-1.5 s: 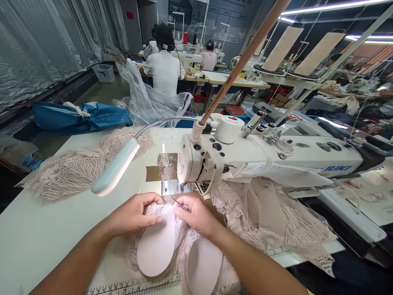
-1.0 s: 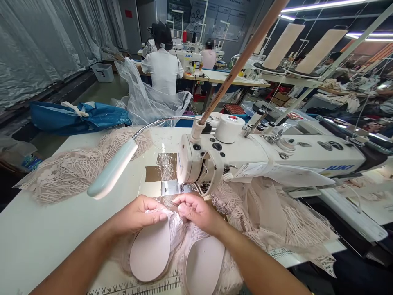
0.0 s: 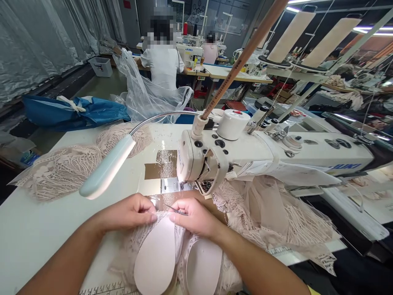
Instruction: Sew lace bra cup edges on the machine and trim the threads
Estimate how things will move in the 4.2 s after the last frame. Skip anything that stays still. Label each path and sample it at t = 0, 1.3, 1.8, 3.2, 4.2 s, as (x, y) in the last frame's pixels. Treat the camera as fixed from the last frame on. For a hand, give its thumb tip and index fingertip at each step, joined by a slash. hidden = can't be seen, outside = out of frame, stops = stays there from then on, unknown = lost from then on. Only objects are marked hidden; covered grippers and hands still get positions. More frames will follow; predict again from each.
pink lace bra cup: (154, 256) (149, 247) (152, 247) (144, 263) (60, 209)
pink lace bra cup: (204, 264) (204, 264) (204, 264) (203, 273) (117, 236)
dark metal thread snips: (179, 212) (178, 212) (180, 211) (219, 235) (148, 203)
left hand: (160, 219)/(145, 225) (168, 215)/(150, 221) (167, 214)/(151, 222) (169, 235)/(172, 225) (66, 185)/(73, 186)
right hand: (169, 219)/(169, 221) (169, 218)/(165, 212) (170, 216)/(168, 210) (214, 240)/(221, 246) (140, 209)/(129, 216)

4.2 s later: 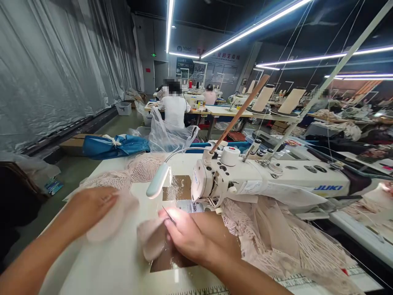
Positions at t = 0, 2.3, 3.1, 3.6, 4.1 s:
pink lace bra cup: (112, 216) (143, 284) outside (116, 248) (106, 246)
pink lace bra cup: (154, 238) (141, 217) (164, 226) (164, 226) (201, 261)
dark metal thread snips: (170, 218) hidden hidden (247, 244) (247, 244)
left hand: (119, 197)/(120, 199) (161, 247)/(161, 239) (177, 282)/(181, 249) (133, 239)/(138, 216) (184, 223)/(190, 219)
right hand: (168, 218)/(159, 224) (232, 254)/(215, 254) (191, 256)/(183, 253) (211, 250)/(199, 235) outside

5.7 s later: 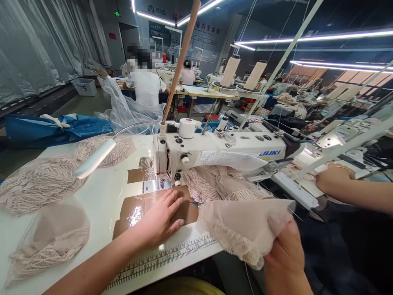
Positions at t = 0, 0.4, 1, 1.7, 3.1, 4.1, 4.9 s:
pink lace bra cup: (246, 228) (179, 258) (153, 279) (140, 252) hidden (165, 276) (154, 253)
left hand: (182, 227)/(187, 204) outside/(170, 283) (146, 261)/(151, 271) (132, 234)/(142, 238) (116, 262)/(122, 243) outside/(144, 231) (154, 238)/(153, 262)
right hand: (272, 213)/(252, 207) outside (168, 259)/(168, 252) (181, 229)/(174, 214) unknown

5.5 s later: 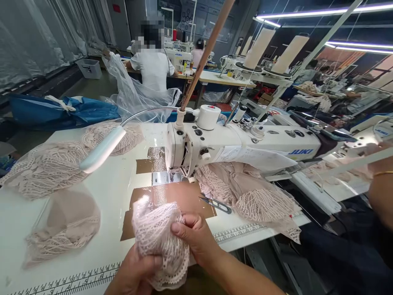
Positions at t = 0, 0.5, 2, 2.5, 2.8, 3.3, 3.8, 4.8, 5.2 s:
pink lace bra cup: (161, 242) (155, 254) (135, 243) (141, 242) (148, 218) (156, 191) (158, 195) (157, 179) (152, 179)
right hand: (175, 226)/(178, 235) (158, 260)/(167, 248) (182, 225)/(178, 203) (163, 240)/(172, 232) (193, 220)/(197, 211) (189, 198)/(181, 198) (178, 195)/(174, 193) (181, 191)/(172, 184) (182, 192)/(171, 183)

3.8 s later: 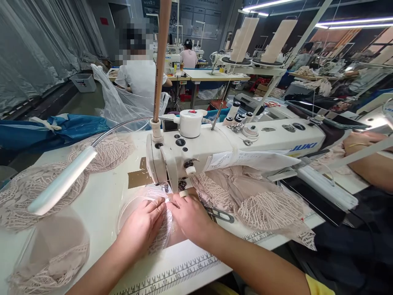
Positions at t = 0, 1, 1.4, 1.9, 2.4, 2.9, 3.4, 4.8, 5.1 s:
pink lace bra cup: (52, 256) (52, 256) (52, 256) (64, 250) outside (147, 259) (271, 236) (152, 264) (152, 265)
pink lace bra cup: (144, 217) (144, 197) (138, 198) (91, 249) (91, 249) (91, 249) (50, 270) (31, 284) (31, 284)
left hand: (164, 212)/(169, 206) (159, 198)/(159, 206) (159, 199)/(163, 190) (50, 241)/(50, 229) outside (121, 252)/(127, 255) (79, 280)/(76, 244) (126, 279)/(132, 278) (116, 272)/outside
right hand: (174, 208)/(169, 206) (177, 203)/(167, 196) (178, 204)/(166, 195) (176, 204)/(167, 200) outside/(125, 225) (148, 257)/(140, 251) (238, 260)/(249, 262) (174, 244)/(163, 238) (162, 257)/(172, 261)

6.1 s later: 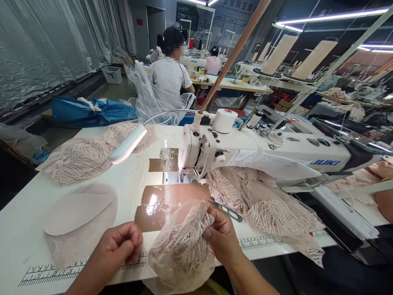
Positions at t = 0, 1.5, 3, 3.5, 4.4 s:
pink lace bra cup: (182, 247) (173, 259) (164, 190) (163, 194) (163, 181)
left hand: (140, 240)/(133, 250) (171, 246)/(170, 245) unknown
right hand: (201, 230)/(204, 232) (179, 227)/(186, 236) (196, 196)/(186, 197) (191, 196)/(183, 194) (193, 197)/(182, 189)

